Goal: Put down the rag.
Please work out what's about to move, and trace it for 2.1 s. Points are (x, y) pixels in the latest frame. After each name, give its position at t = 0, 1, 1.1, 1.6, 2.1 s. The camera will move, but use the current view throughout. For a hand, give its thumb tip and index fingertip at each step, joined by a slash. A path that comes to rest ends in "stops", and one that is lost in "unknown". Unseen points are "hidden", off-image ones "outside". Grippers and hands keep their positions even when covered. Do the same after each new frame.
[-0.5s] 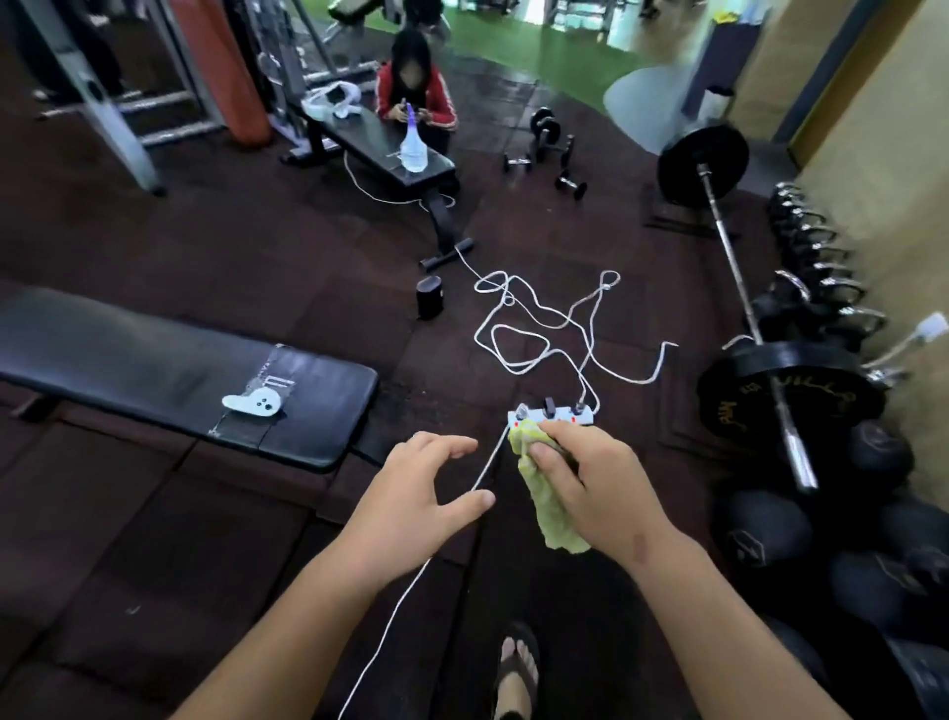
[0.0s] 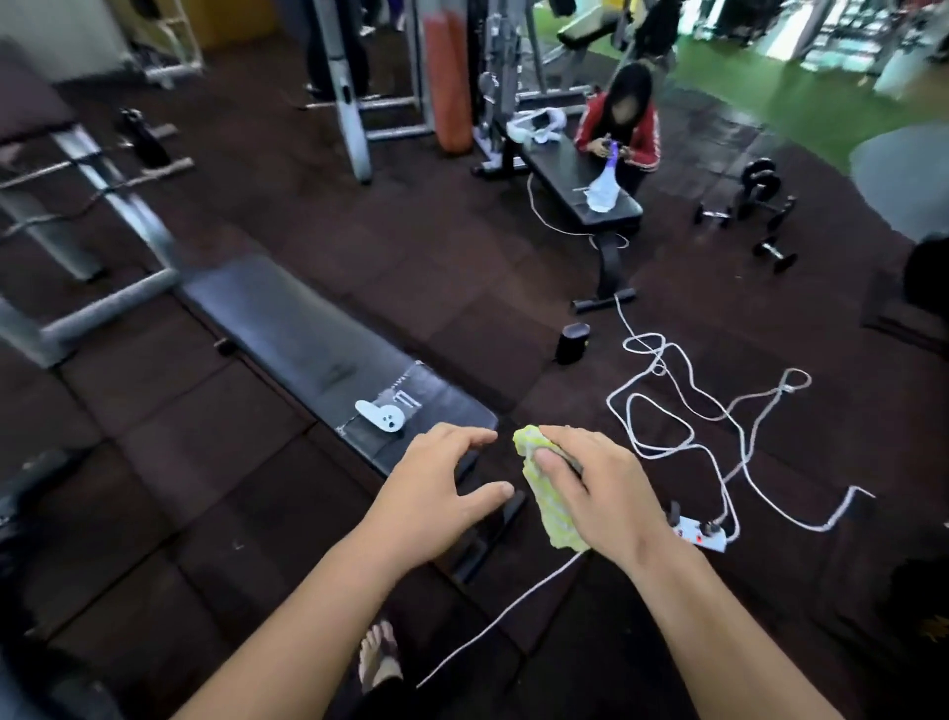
yellow-green rag: (549, 493) (280, 310) (299, 310) (341, 342) (336, 359)
left hand: (512, 488)/(499, 435) (252, 298)/(254, 280) (265, 291)/(267, 276) (303, 317)/(303, 310) (323, 355)/(325, 349)
right hand: (545, 454)/(530, 437) (277, 291)/(267, 287) (294, 294)/(286, 287) (339, 328)/(337, 326) (355, 358)/(353, 355)

